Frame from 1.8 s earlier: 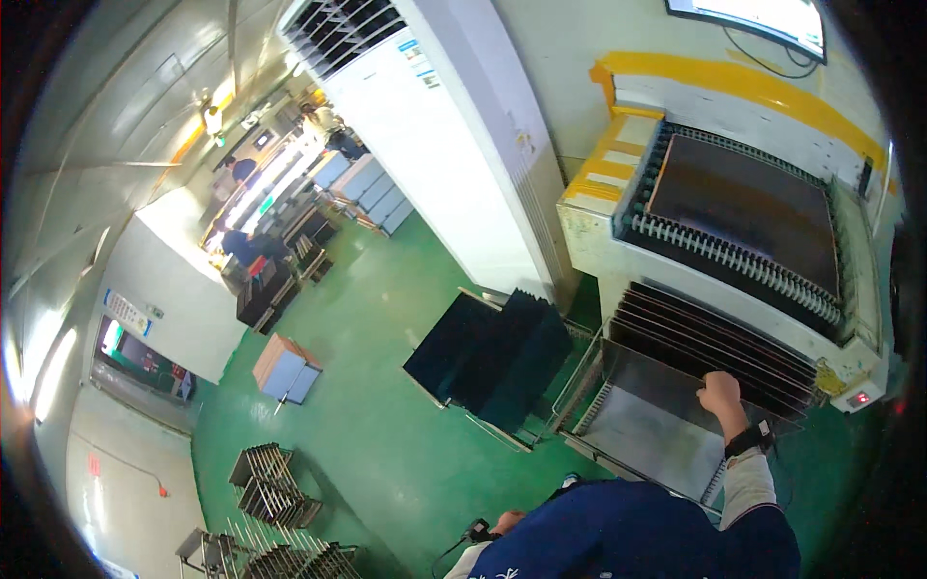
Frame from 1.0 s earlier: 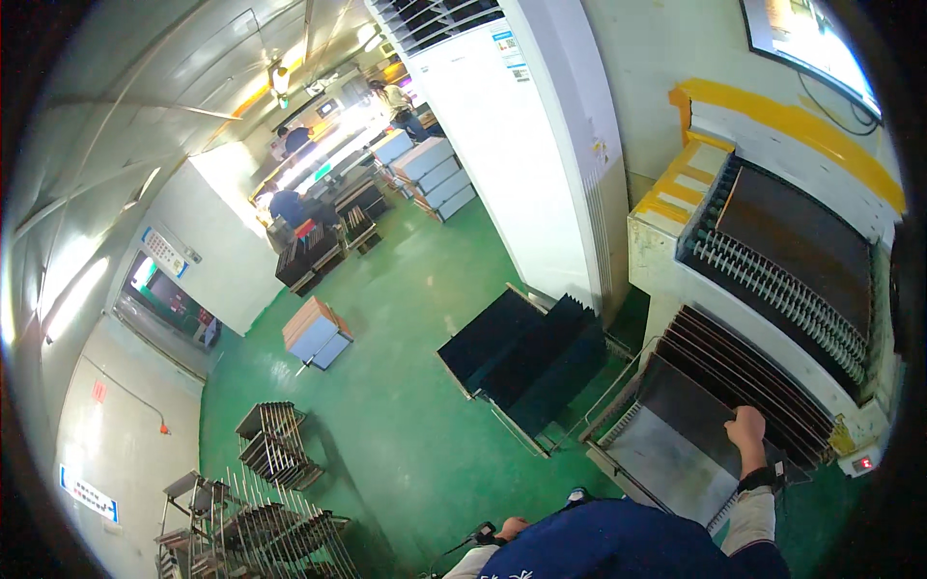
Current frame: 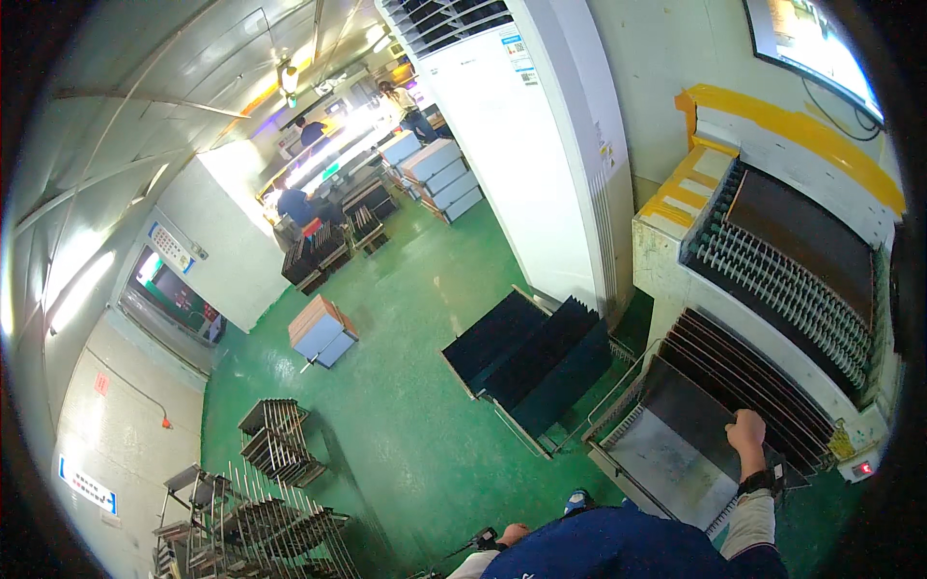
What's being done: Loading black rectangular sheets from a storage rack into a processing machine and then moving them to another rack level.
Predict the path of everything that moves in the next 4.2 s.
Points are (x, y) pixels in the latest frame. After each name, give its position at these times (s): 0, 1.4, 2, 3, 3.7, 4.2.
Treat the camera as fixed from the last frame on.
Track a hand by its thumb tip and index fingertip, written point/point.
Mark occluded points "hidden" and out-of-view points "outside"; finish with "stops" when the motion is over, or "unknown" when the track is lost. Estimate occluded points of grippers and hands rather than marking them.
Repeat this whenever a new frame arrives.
black rectangular sheet: (704, 420) (789, 310) (797, 307) (813, 287) (807, 263) (807, 263)
left hand: (532, 538)/(526, 535) (543, 526)/(539, 523) (533, 526)/(532, 522) (539, 511)/(536, 510) (535, 515)/(532, 514) (531, 523)/(528, 521)
right hand: (728, 429)/(736, 423) (836, 403)/(833, 390) (798, 383)/(796, 380) (793, 348)/(783, 356) (790, 350)/(776, 358) (740, 403)/(744, 399)

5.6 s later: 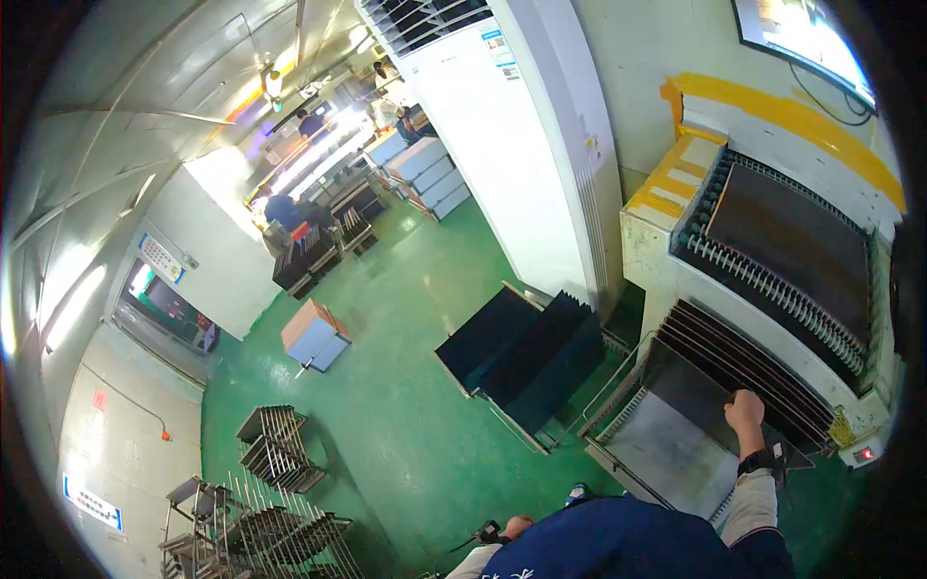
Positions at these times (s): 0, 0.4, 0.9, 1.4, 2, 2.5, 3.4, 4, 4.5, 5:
black rectangular sheet: (701, 397) (700, 396) (702, 396) (702, 396) (703, 396) (702, 397) (703, 397) (703, 397) (706, 393) (771, 313)
right hand: (728, 408)/(737, 405) (729, 408)/(736, 404) (729, 407)/(737, 403) (729, 406)/(738, 401) (730, 406)/(738, 401) (728, 407)/(736, 403) (730, 407)/(738, 401) (732, 403)/(740, 398) (746, 399)/(756, 390) (829, 381)/(839, 358)

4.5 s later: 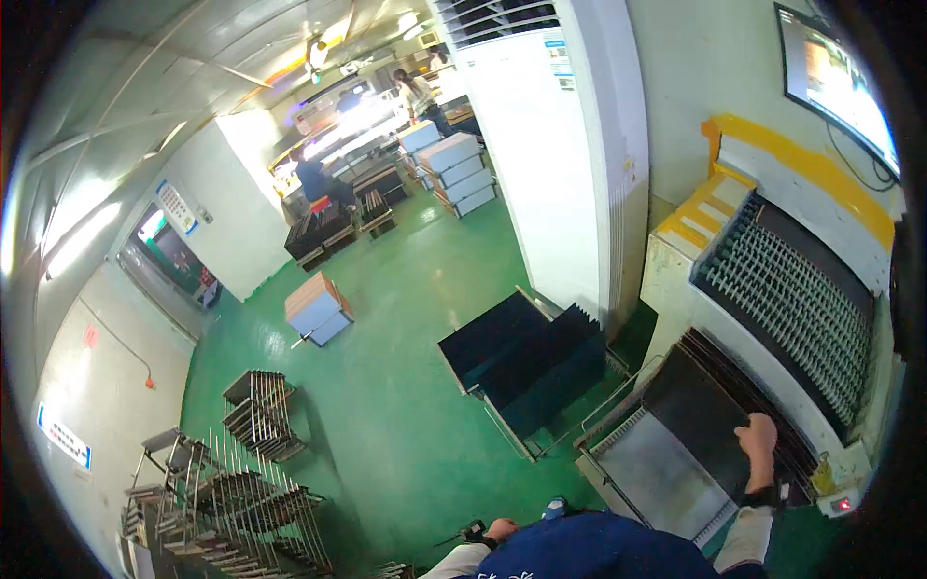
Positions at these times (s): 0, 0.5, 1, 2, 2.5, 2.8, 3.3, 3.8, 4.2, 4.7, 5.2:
black rectangular sheet: (705, 420) (777, 353) (790, 324) (815, 305) (829, 281) (827, 282) (826, 274) (827, 263) stops
right hand: (741, 432)/(751, 424) (820, 424)/(832, 405) (812, 411)/(810, 401) (778, 381)/(768, 386) (785, 338)/(779, 337) (774, 340)/(783, 328) (786, 325)/(794, 312) (773, 348)/(779, 337) (750, 409)/(753, 403) (732, 439)/(739, 436) (732, 439)/(740, 432)

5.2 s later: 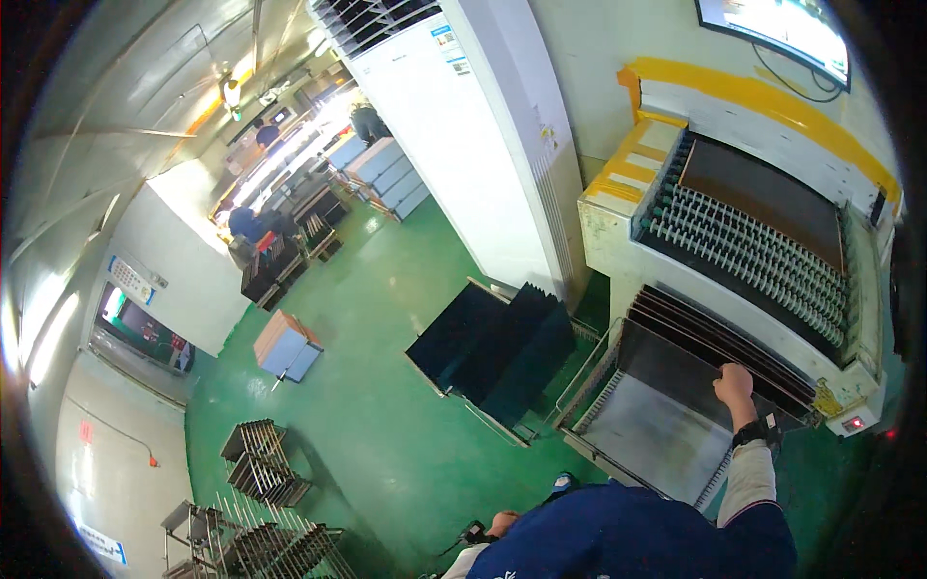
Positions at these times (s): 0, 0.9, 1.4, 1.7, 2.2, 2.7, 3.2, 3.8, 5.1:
black rectangular sheet: (684, 379) (685, 378) (685, 379) (682, 381) (692, 376) (746, 307) (766, 276) (780, 258) (772, 203)
right hand: (716, 385)/(723, 376) (717, 383)/(723, 374) (718, 384)/(723, 379) (713, 385)/(718, 379) (735, 375)/(741, 362) (806, 350)/(813, 337) (801, 340)/(802, 326) (772, 304)/(773, 306) (763, 294)/(755, 296)

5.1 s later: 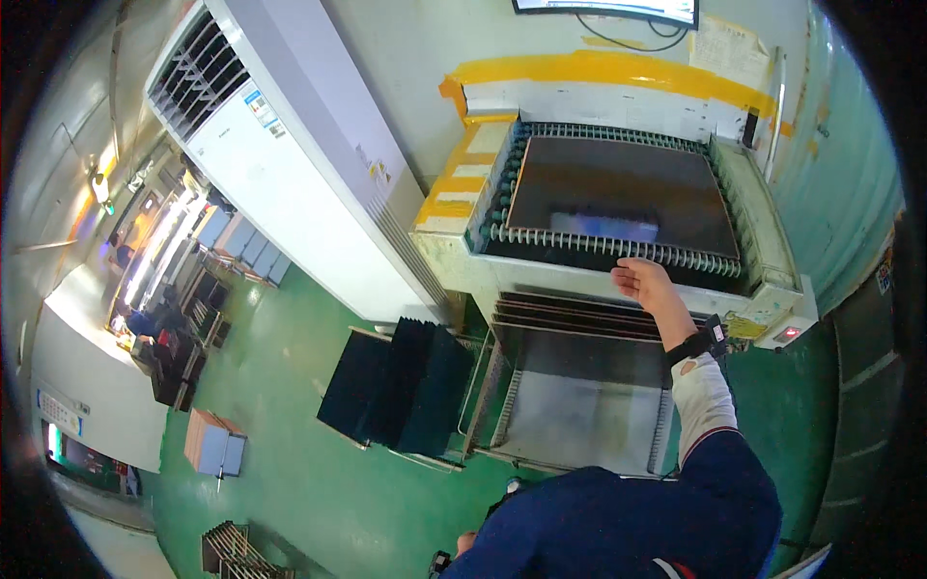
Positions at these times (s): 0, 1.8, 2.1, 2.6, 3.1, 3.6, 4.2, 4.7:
black rectangular sheet: (594, 356) (560, 365) (571, 362) stops
right hand: (630, 261)/(623, 264) (595, 351)/(599, 343) (605, 352)/(609, 342) stops

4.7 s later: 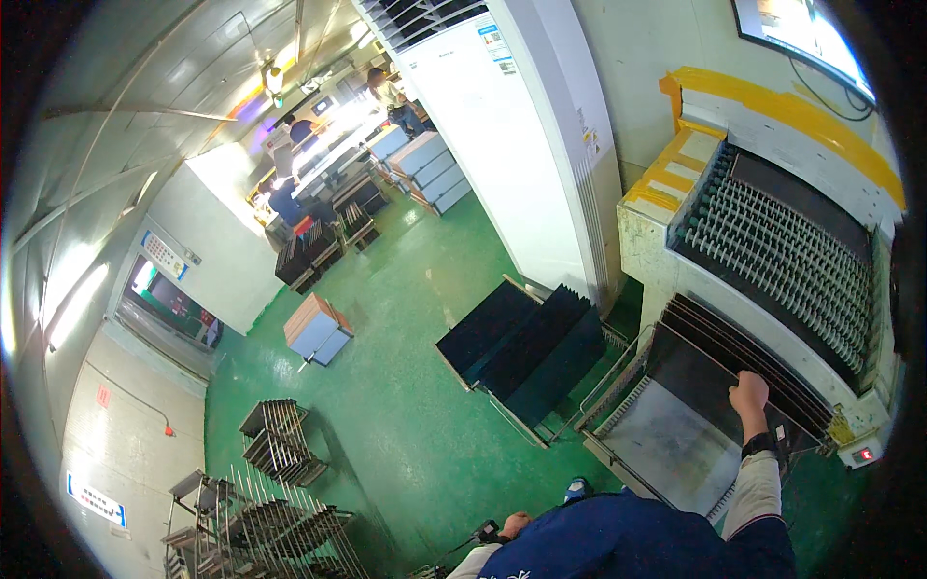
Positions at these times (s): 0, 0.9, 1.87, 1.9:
black rectangular sheet: (705, 385) (705, 385) (729, 375) (732, 369)
right hand: (734, 390)/(741, 384) (736, 385)/(743, 380) (793, 377)/(806, 351) (800, 375)/(812, 350)

